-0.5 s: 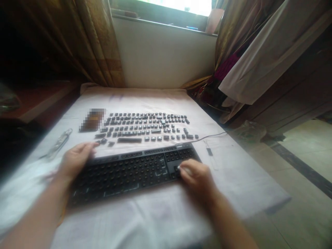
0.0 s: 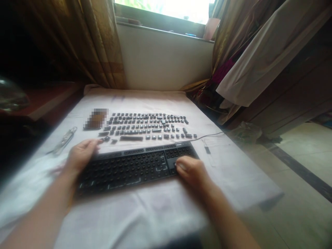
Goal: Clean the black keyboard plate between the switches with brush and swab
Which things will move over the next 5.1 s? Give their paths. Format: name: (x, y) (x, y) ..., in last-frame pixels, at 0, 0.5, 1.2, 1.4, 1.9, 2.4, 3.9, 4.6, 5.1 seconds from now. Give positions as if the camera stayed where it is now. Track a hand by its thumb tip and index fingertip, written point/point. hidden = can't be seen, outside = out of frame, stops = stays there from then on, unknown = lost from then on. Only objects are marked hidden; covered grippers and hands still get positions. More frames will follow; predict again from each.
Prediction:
small white cotton swab: (178, 165) (179, 165) (190, 169) (187, 170) (186, 170) (186, 169) (182, 167) (182, 168) (179, 168)
right hand: (180, 164)/(177, 167) (179, 165)/(176, 167) (188, 168)/(185, 169) (186, 170)/(182, 170) (185, 170)/(182, 171) (185, 169)/(182, 169) (180, 169)/(177, 169) (180, 169)/(177, 169) (176, 169)/(173, 169)

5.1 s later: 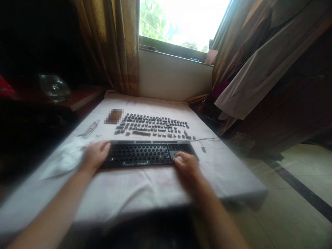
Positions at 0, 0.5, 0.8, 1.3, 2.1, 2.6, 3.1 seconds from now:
small white cotton swab: (178, 158) (177, 159) (179, 157) (180, 135) (173, 139) (170, 140) (175, 137)
left hand: (108, 144)/(109, 143) (108, 144)/(109, 143) (108, 144)/(109, 143) (108, 136)/(107, 137) (112, 137)/(110, 140) (111, 138)/(110, 141) (115, 143)/(111, 141)
right hand: (176, 159)/(174, 159) (176, 160)/(173, 160) (176, 156)/(176, 157) (176, 134)/(176, 136) (175, 139)/(173, 139) (173, 139)/(170, 141) (176, 137)/(175, 138)

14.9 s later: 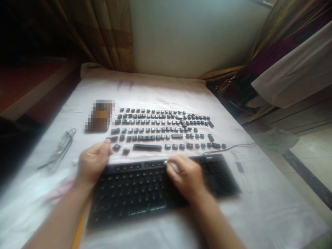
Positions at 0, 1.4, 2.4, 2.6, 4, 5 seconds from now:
small white cotton swab: (170, 165) (170, 165) (174, 163) (163, 165) (162, 164) (178, 169)
right hand: (171, 162)/(168, 165) (170, 162)/(168, 167) (172, 160)/(169, 163) (165, 163)/(164, 167) (164, 163)/(162, 167) (178, 166)/(175, 170)

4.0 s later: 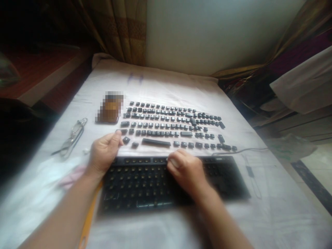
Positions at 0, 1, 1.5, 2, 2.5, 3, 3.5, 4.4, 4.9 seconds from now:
small white cotton swab: (171, 160) (188, 167) (175, 169) (175, 169) (175, 169) (175, 170) (193, 173) (181, 171) (181, 170)
right hand: (172, 159)/(171, 164) (189, 164)/(185, 167) (176, 167)/(174, 171) (176, 166)/(173, 170) (175, 166)/(172, 170) (174, 167)/(172, 170) (194, 170)/(190, 172) (182, 167)/(178, 170) (182, 166)/(178, 171)

